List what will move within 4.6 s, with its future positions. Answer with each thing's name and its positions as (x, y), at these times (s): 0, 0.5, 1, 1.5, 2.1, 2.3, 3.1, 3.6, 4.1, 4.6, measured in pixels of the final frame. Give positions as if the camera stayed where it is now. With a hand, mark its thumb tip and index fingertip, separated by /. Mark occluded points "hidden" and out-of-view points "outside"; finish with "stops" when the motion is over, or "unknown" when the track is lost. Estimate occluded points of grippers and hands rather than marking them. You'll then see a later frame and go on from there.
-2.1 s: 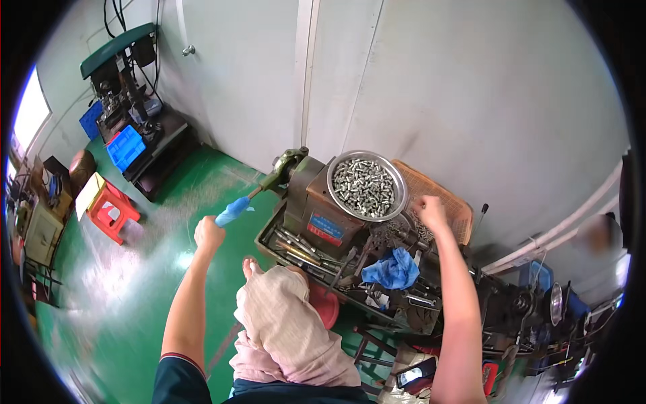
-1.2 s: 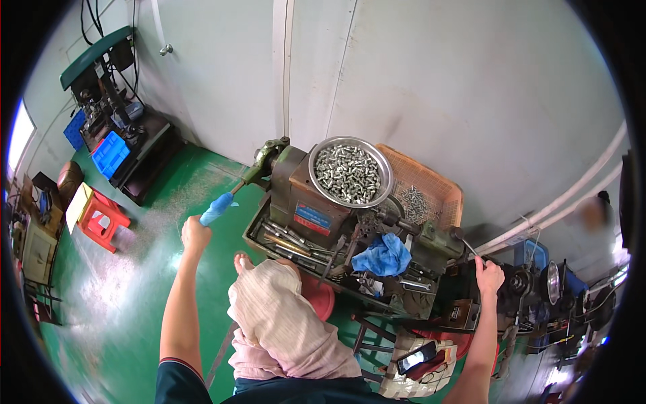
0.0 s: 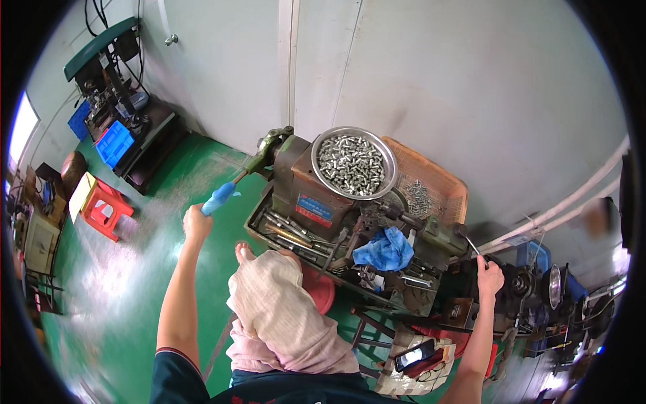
long lever with blue-wrapped handle: (225, 192) (225, 190) (236, 200) (244, 202) (243, 202) (244, 201) (242, 202) (242, 203) (223, 191) (224, 191)
thin metal lever with black grip: (476, 250) (485, 204) (485, 204) (485, 204) (485, 204) (485, 204) (485, 204) (485, 204) (485, 204) (483, 236)
small metal pin: hidden hidden (381, 199) (412, 165) hidden hidden hidden hidden hidden hidden
small metal pin: hidden hidden hidden hidden (373, 159) (373, 159) (382, 199) hidden hidden hidden
left hand: (205, 215)/(206, 207) (203, 214)/(204, 206) (220, 225)/(220, 221) (229, 232)/(231, 225) (230, 232)/(232, 224) (230, 232)/(232, 225) (230, 229)/(230, 224) (230, 230)/(230, 224) (202, 215)/(203, 209) (203, 214)/(204, 208)
right hand: (480, 256)/(488, 268) (387, 196)/(389, 192) (373, 200)/(374, 193) (411, 163)/(411, 163) (377, 160)/(379, 161) (377, 159)/(379, 160) (380, 201)/(379, 196) (375, 202)/(373, 194) (406, 187)/(406, 186) (488, 235)/(494, 237)

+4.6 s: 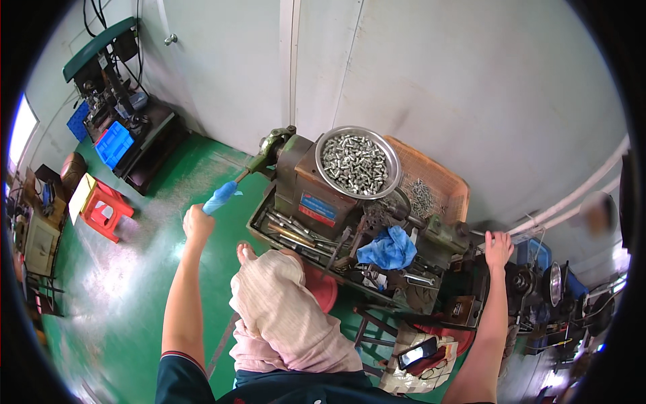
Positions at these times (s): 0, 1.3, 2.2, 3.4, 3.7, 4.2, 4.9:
long lever with blue-wrapped handle: (226, 191) (228, 191) (227, 190) (246, 201) (246, 201) (245, 202) (235, 196)
thin metal lever with black grip: (485, 234) (479, 251) (492, 218) stops
small metal pin: hidden hidden hidden (378, 160) (389, 154) (383, 197) hidden
left hand: (205, 215)/(206, 208) (207, 214)/(206, 206) (206, 214)/(207, 207) (233, 232)/(234, 226) (233, 233)/(234, 228) (233, 230)/(233, 226) (218, 223)/(218, 215)
right hand: (490, 233)/(495, 235) (483, 258)/(491, 272) (393, 194)/(397, 189) (381, 163)/(390, 163) (392, 156)/(397, 155) (380, 198)/(379, 190) (377, 199)/(376, 188)

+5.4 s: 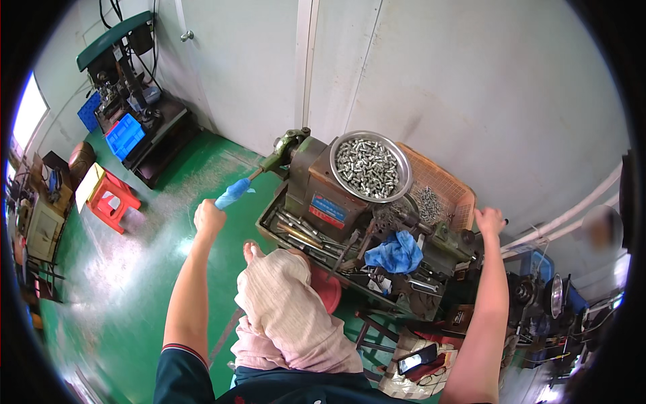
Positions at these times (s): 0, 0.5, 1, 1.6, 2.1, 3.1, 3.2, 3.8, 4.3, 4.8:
long lever with blue-wrapped handle: (240, 188) (239, 188) (239, 188) (238, 187) (236, 188) (256, 200) stops
thin metal lever with black grip: (493, 226) (485, 256) (484, 257) (483, 260) (488, 241) (499, 222) stops
small metal pin: hidden hidden hidden hidden hidden (412, 191) (424, 177) hidden hidden hidden
small metal pin: hidden hidden hidden hidden hidden hidden hidden (397, 165) (393, 202) hidden
left hand: (217, 211)/(217, 205) (218, 212)/(217, 203) (218, 210)/(217, 202) (217, 210)/(218, 202) (215, 209)/(217, 202) (242, 228)/(242, 223) stops
right hand: (477, 213)/(483, 216) (490, 262)/(496, 276) (488, 263)/(495, 278) (486, 265)/(493, 279) (483, 225)/(493, 221) (415, 193)/(415, 192) (423, 176)/(423, 178) (401, 167)/(404, 167) (391, 200)/(392, 195) (386, 206)/(388, 199)

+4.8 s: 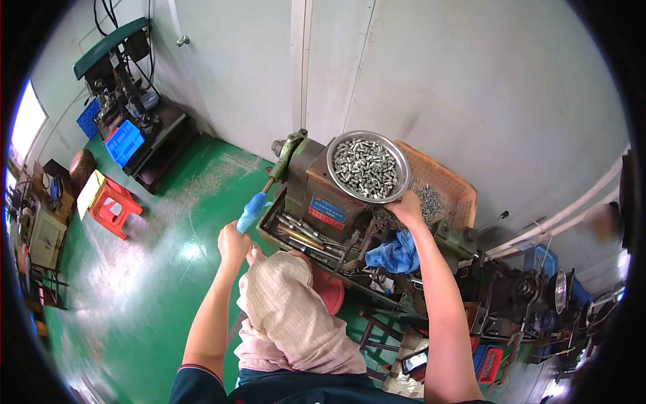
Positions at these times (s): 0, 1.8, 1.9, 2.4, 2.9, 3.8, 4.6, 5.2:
long lever with blue-wrapped handle: (256, 203) (239, 193) (240, 192) (238, 193) (238, 191) (257, 203) stops
thin metal lever with black grip: (499, 219) (485, 255) (485, 255) (484, 255) (496, 232) (496, 211) stops
small metal pin: hidden hidden hidden hidden hidden hidden (388, 176) (408, 192)
left hand: (242, 233)/(243, 225) (218, 215)/(219, 208) (219, 215)/(219, 208) (219, 215)/(219, 208) (218, 215)/(220, 208) (243, 231)/(244, 227) stops
right hand: (386, 205)/(388, 198) (489, 261)/(497, 274) (489, 260)/(497, 275) (488, 261)/(496, 276) (487, 229)/(496, 226) (396, 202)/(396, 196) (393, 180)/(393, 175) (403, 194)/(405, 189)

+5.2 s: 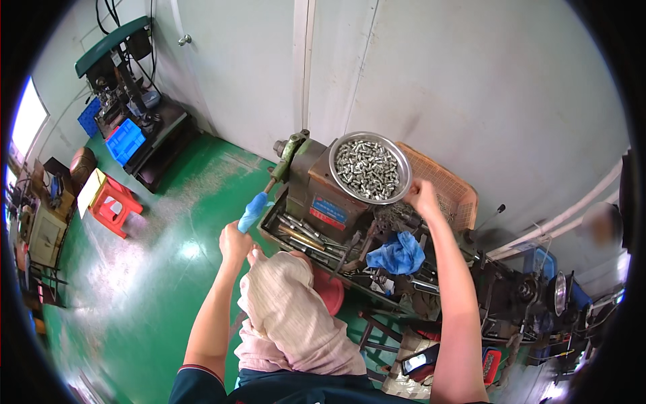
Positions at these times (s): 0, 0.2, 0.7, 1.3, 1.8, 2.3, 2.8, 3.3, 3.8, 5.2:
long lever with blue-wrapped handle: (257, 203) (256, 204) (257, 204) (256, 205) (239, 194) (236, 191) (234, 192) (234, 192) (234, 191) (252, 205)
thin metal lever with black grip: (497, 213) (497, 213) (497, 213) (497, 213) (497, 213) (495, 237) (486, 253) (486, 254) (484, 255) (496, 209)
small metal pin: (409, 193) (391, 205) hidden hidden hidden hidden hidden hidden hidden hidden
left hand: (243, 232)/(244, 226) (242, 233)/(243, 226) (242, 234)/(244, 226) (243, 234)/(246, 227) (219, 218)/(221, 213) (216, 214)/(216, 211) (218, 212)/(216, 211) (215, 213)/(216, 209) (216, 213)/(217, 208) (241, 228)/(240, 227)
right hand: (403, 195)/(406, 190) (388, 206)/(390, 199) (387, 209)/(389, 201) (387, 207)/(389, 200) (391, 200)/(393, 195) (489, 228)/(494, 231) (489, 262)/(496, 277) (488, 263)/(495, 278) (487, 264)/(494, 277) (385, 206)/(385, 201)

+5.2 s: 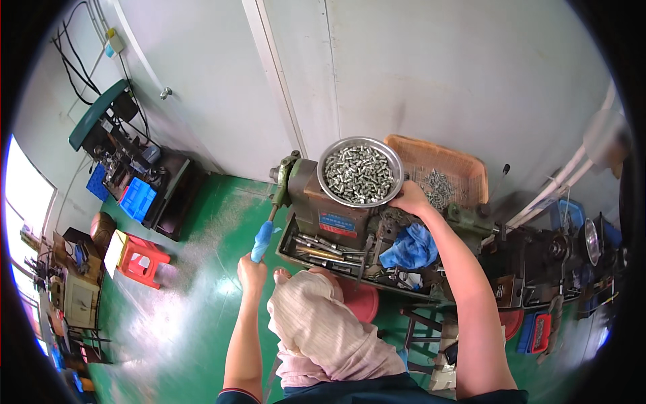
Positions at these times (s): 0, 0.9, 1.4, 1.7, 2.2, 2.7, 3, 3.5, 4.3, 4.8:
long lever with blue-wrapped handle: (264, 233) (266, 233) (265, 233) (265, 233) (264, 233) (265, 233) (245, 226) stops
thin metal lever with black grip: (504, 175) (504, 175) (504, 175) (504, 175) (504, 175) (504, 175) (504, 175) (504, 206) (503, 226) (503, 227)
small metal pin: hidden (383, 164) (397, 195) hidden hidden hidden hidden hidden hidden hidden
left hand: (259, 257)/(258, 257) (261, 257)/(259, 256) (259, 258)/(259, 255) (259, 258)/(259, 256) (260, 258)/(259, 256) (258, 258)/(257, 254) (234, 250)/(232, 247) stops
right hand: (391, 203)/(391, 198) (387, 168)/(388, 165) (397, 199)/(397, 194) (391, 203)/(391, 199) (392, 203)/(392, 199) (390, 203)/(390, 198) (402, 193)/(402, 189) (509, 203)/(515, 204) (512, 233)/(523, 247) (510, 235)/(521, 247)

